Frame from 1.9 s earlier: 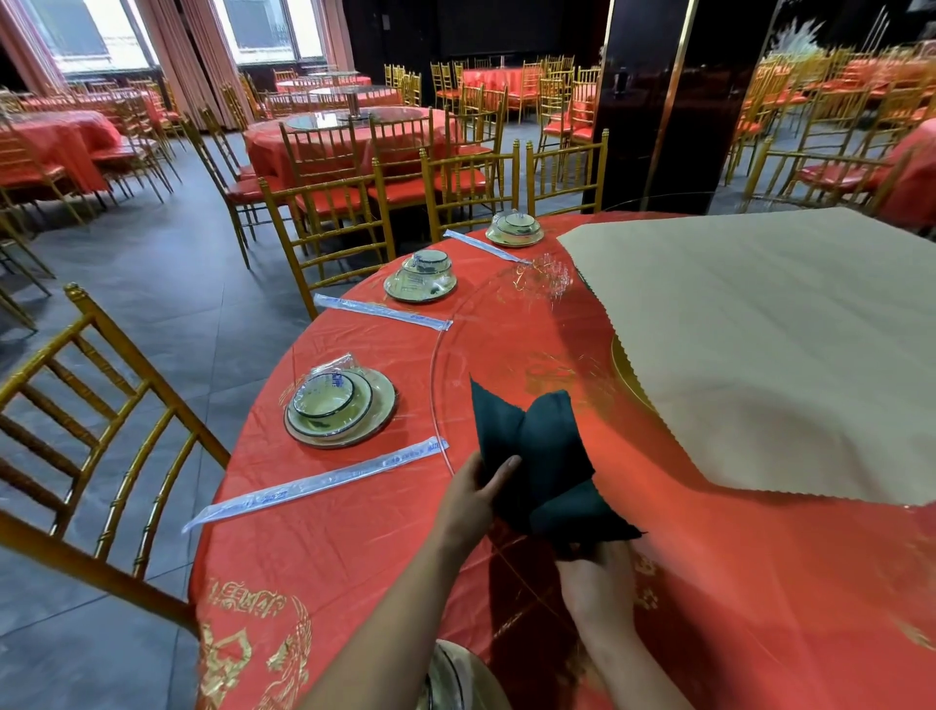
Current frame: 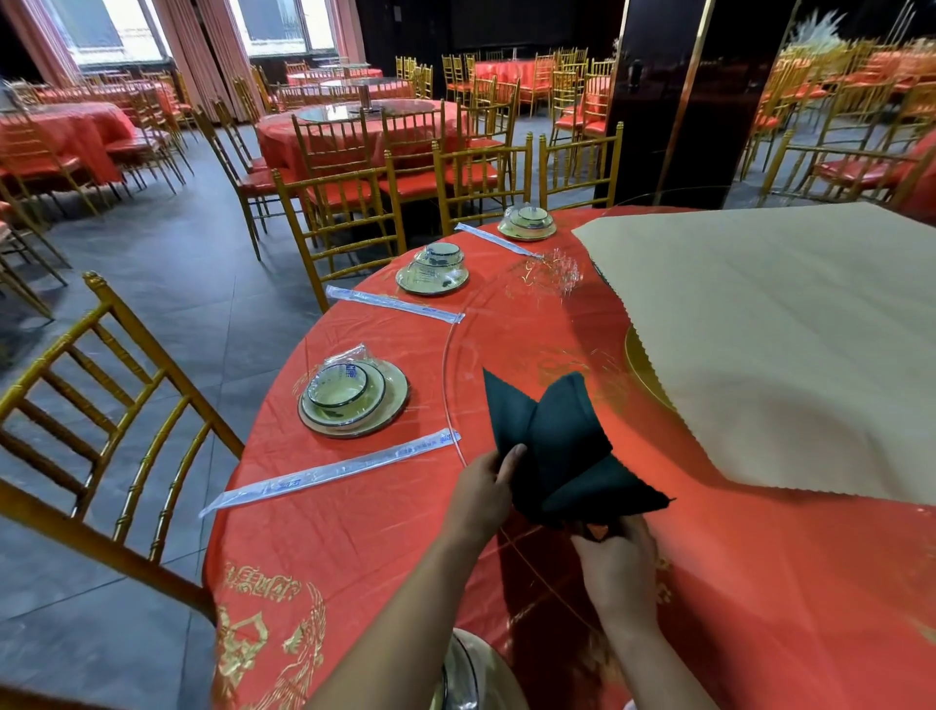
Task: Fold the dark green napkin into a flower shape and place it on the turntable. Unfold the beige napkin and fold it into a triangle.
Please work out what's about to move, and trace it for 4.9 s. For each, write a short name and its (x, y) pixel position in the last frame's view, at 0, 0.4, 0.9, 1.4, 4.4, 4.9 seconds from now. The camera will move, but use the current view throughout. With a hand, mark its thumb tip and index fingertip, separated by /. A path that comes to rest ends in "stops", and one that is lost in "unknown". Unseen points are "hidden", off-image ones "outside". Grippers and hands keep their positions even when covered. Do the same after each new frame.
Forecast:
dark green napkin: (565, 457) (571, 451) (581, 449) (570, 451) (541, 469) (541, 469)
left hand: (520, 444)/(522, 466) (512, 443)/(519, 444) (528, 457)/(518, 440) (515, 470)/(516, 470) outside unknown
right hand: (563, 508)/(569, 483) (552, 525)/(587, 487) (573, 533)/(585, 503) (579, 522)/(583, 504) outside outside

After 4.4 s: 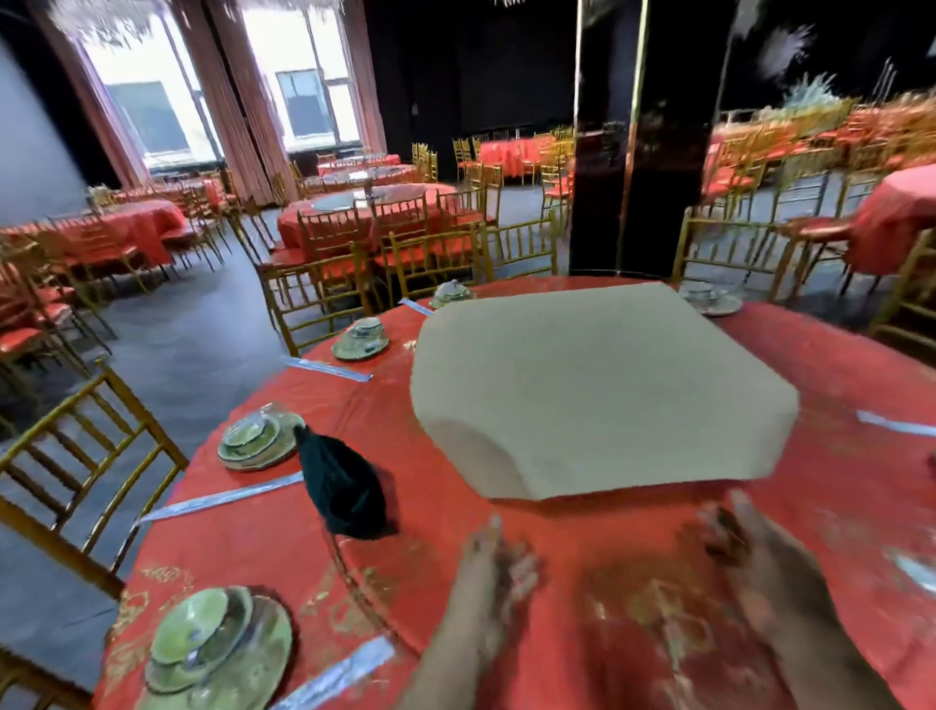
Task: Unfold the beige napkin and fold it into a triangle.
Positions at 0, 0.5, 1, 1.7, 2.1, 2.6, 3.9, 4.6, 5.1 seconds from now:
beige napkin: (592, 381) (592, 378) hidden hidden hidden outside (540, 618) (574, 687) outside
right hand: (731, 489)/(715, 500) (753, 459)/(783, 450) unknown

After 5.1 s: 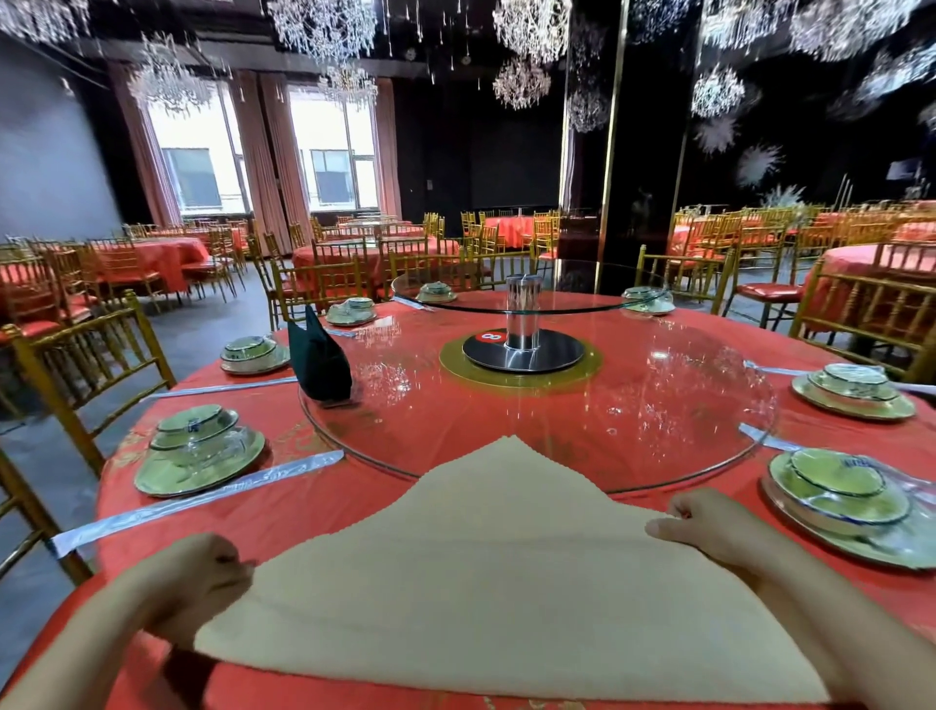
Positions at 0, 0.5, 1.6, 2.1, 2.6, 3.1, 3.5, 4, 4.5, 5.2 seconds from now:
beige napkin: (505, 583) (498, 577) (502, 563) (494, 557) (498, 559) (496, 551) (500, 554) (497, 554) (490, 549) (509, 549)
left hand: (256, 556)/(222, 582) (321, 549)/(307, 554) (336, 515)/(323, 528) (331, 514)/(315, 529) (332, 524)/(322, 512) (317, 586)/(313, 595) (227, 588)/(182, 598) (220, 612)/(181, 607) (210, 590)/(196, 584) (516, 609)/(513, 594)
right hand: (644, 526)/(686, 526) (636, 521)/(682, 532) (661, 525)/(682, 541) (657, 519)/(678, 537) (669, 527)/(685, 542) (677, 528)/(688, 545) (680, 529)/(688, 544) (681, 522)/(688, 539) (677, 512)/(686, 531) (812, 569)/(835, 566)

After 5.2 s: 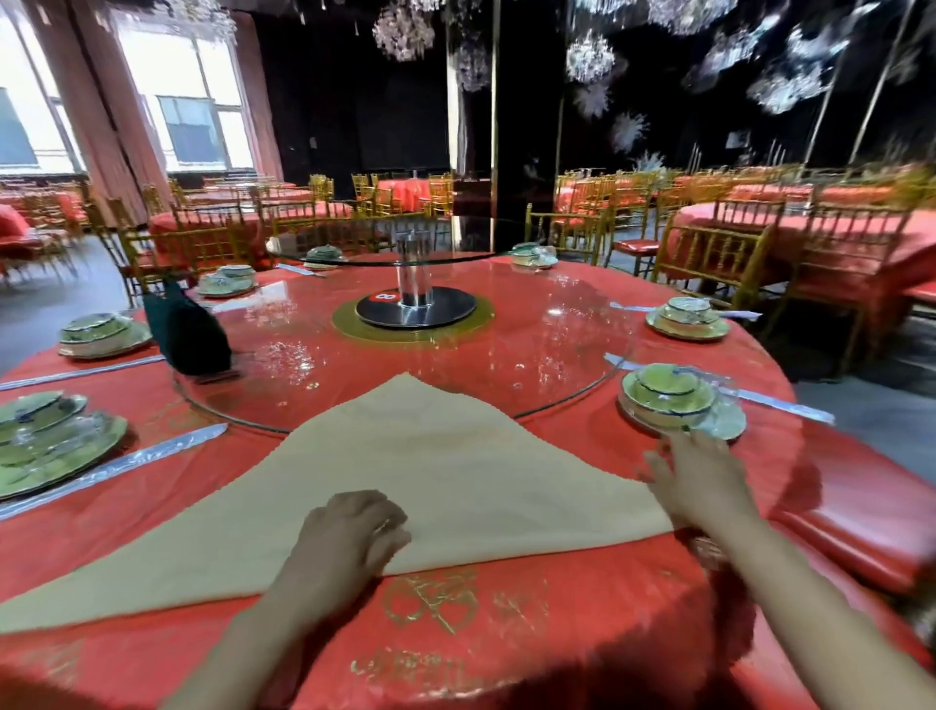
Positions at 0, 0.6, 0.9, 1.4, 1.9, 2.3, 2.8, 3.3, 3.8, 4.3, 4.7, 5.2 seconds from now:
beige napkin: (402, 483) (411, 486) (410, 485) (410, 484) (412, 486) (402, 486) (398, 486) (409, 487) (408, 488) (398, 488) (385, 490) (381, 488)
left hand: (408, 530)/(408, 521) (409, 545)/(403, 514) (416, 551)/(403, 513) (415, 551)/(403, 510) (414, 550)/(401, 508) (425, 555)/(405, 512) (429, 556)/(405, 510) (423, 562)/(413, 493) (425, 559)/(411, 493) (425, 549)/(399, 491) (364, 553)/(342, 497) (132, 555)/(111, 515)
right hand: (646, 453)/(663, 449) (683, 520)/(712, 523) (699, 501)/(728, 510) (706, 506)/(710, 490) (706, 513)/(713, 508) (630, 486)/(641, 472) (418, 527)/(427, 467) (542, 513)/(555, 453) (642, 481)/(649, 442) (415, 507)/(407, 469) (400, 544)/(411, 477) (396, 542)/(412, 479)

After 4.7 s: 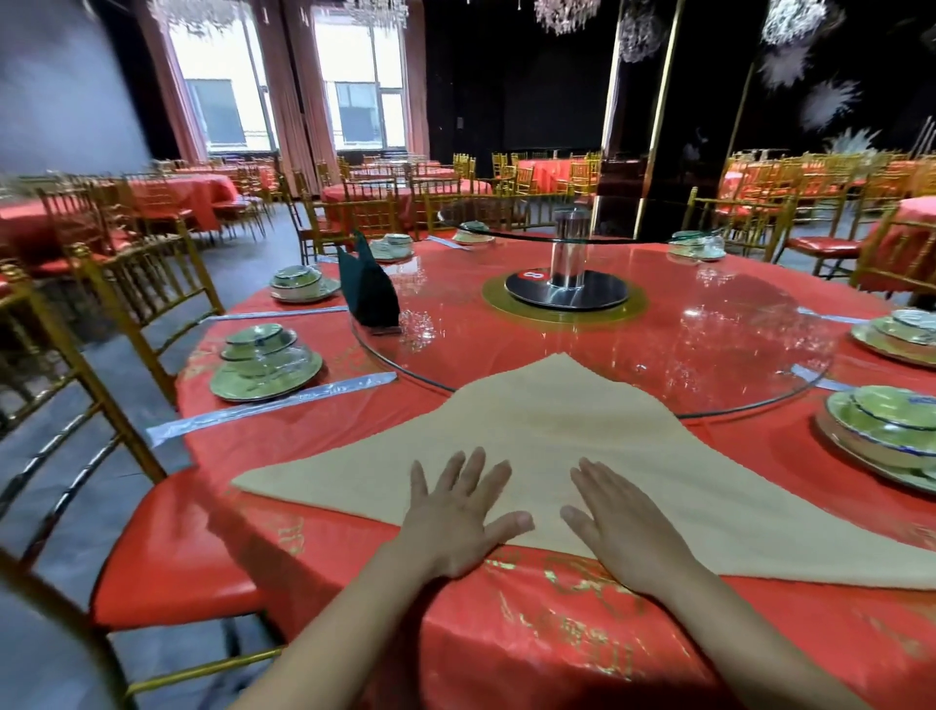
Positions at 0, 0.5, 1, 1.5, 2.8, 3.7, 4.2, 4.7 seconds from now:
left hand: (529, 515)/(505, 459) (334, 466)/(318, 430) (547, 497)/(548, 484) (585, 494)/(565, 458) (571, 527)/(562, 535) (315, 463)/(282, 434) (580, 479)/(577, 448) (577, 489)/(576, 453)
right hand: (581, 516)/(571, 455) (575, 514)/(572, 457) (576, 516)/(572, 456) (611, 516)/(599, 452) (584, 498)/(567, 450) (604, 506)/(571, 457) (589, 498)/(565, 454) (772, 515)/(729, 465)

